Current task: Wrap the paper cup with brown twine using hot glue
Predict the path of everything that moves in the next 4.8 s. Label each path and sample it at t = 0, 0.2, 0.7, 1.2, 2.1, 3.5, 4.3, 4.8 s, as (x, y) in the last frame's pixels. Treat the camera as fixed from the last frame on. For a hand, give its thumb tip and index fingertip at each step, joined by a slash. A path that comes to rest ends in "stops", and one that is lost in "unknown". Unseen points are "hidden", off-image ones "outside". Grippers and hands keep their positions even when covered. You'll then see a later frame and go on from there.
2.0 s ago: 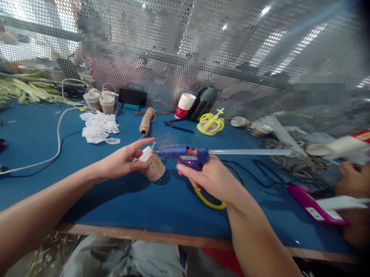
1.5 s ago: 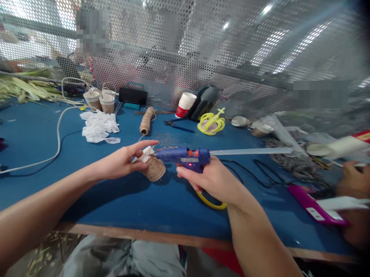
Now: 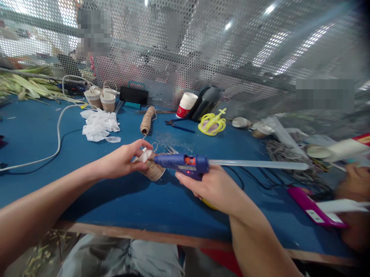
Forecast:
blue hot glue gun: (185, 163) (187, 160) (188, 160) (189, 160) (185, 164) (189, 157) (189, 157) (191, 144)
right hand: (179, 173)/(190, 186) (179, 172)/(192, 185) (179, 172)/(191, 185) (179, 169)/(191, 184) (178, 174)/(181, 181) (180, 167)/(191, 180) (180, 168)/(190, 180) (184, 155)/(189, 160)

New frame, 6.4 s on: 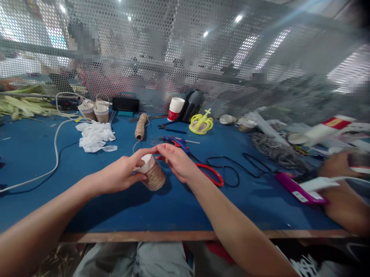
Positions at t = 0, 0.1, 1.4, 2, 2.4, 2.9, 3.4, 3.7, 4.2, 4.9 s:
twine-wrapped paper cup: (152, 173) (153, 176) (145, 182) (145, 189) (145, 189) (142, 183) (144, 165) (145, 157) stops
left hand: (145, 176)/(156, 151) (145, 180)/(157, 152) (141, 178)/(154, 153) (138, 183)/(155, 157) (137, 181)/(154, 158) (138, 177)/(152, 160) (140, 160)/(138, 142) (152, 169)/(146, 154) (151, 161)/(151, 156) (153, 160)/(147, 153)
right hand: (156, 145)/(154, 150) (159, 143)/(150, 155) (157, 163)/(159, 166) (155, 169)/(148, 163) (158, 174)/(155, 169) (156, 175)/(152, 174) (157, 165)/(155, 165) (157, 161)/(155, 162) (158, 155)/(155, 151) (153, 160)/(152, 162)

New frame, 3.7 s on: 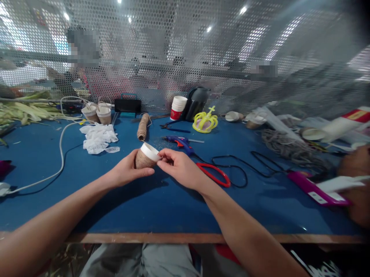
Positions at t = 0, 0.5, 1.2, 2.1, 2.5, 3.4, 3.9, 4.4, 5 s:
twine-wrapped paper cup: (147, 158) (146, 158) (145, 158) (138, 150) (133, 144) (139, 150) (137, 150) (132, 145) (132, 147)
red and yellow scissors: (203, 170) (203, 170) (203, 170) (203, 170) (203, 170) (190, 170) (186, 137) (163, 163) (162, 164)
left hand: (154, 170)/(149, 154) (152, 162)/(153, 157) (154, 161)/(149, 154) (146, 152)/(141, 146) (140, 146)/(136, 140) (145, 157)/(139, 149) (145, 157)/(138, 150) (142, 152)/(135, 148) (143, 153)/(133, 148)
right hand: (159, 162)/(156, 163) (159, 155)/(157, 152) (154, 161)/(154, 163) (152, 163)/(152, 145) (178, 137)/(175, 139) (197, 179)/(196, 162) (186, 145)/(183, 137) (160, 177)/(164, 157) (159, 173)/(162, 159)

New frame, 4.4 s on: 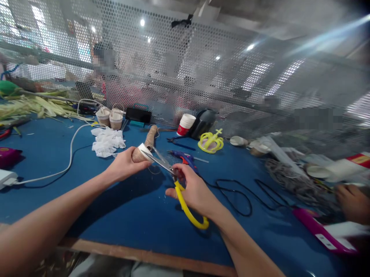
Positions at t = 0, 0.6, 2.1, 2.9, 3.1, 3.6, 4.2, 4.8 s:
left hand: (150, 163)/(142, 157) (151, 164)/(141, 157) (149, 164)/(139, 152) (146, 156)/(143, 156) (150, 160)/(144, 157) (143, 152)/(144, 157) (149, 157)/(147, 159) (147, 153)/(148, 162)
right hand: (165, 191)/(171, 172) (164, 187)/(168, 173) (162, 188)/(167, 179) stops

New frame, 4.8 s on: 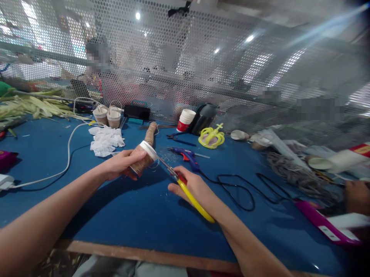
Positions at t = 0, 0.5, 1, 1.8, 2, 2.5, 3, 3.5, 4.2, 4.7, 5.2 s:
left hand: (147, 151)/(147, 160) (143, 148)/(148, 158) (142, 147)/(148, 158) (141, 146)/(148, 158) (144, 149)/(147, 156) (142, 147)/(146, 153) (146, 152)/(147, 153) (146, 153)/(147, 156) stops
right hand: (165, 185)/(170, 176) (164, 186)/(170, 175) (165, 182)/(171, 179) (165, 182)/(171, 178) (164, 186)/(170, 175) (165, 182)/(171, 178) (165, 183)/(172, 178) (163, 188)/(170, 167) (163, 189)/(169, 171) (164, 183)/(170, 177) (163, 188)/(169, 172)

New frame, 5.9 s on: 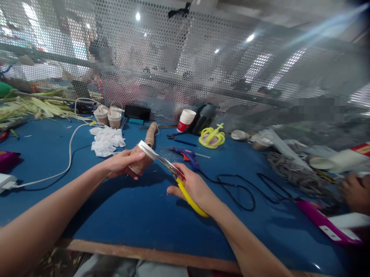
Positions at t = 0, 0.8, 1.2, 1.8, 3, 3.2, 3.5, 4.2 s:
left hand: (146, 154)/(148, 160) (148, 161)/(149, 163) (147, 160)/(147, 159) (153, 168)/(149, 163) (150, 168)/(150, 162) (154, 171)/(150, 162) stops

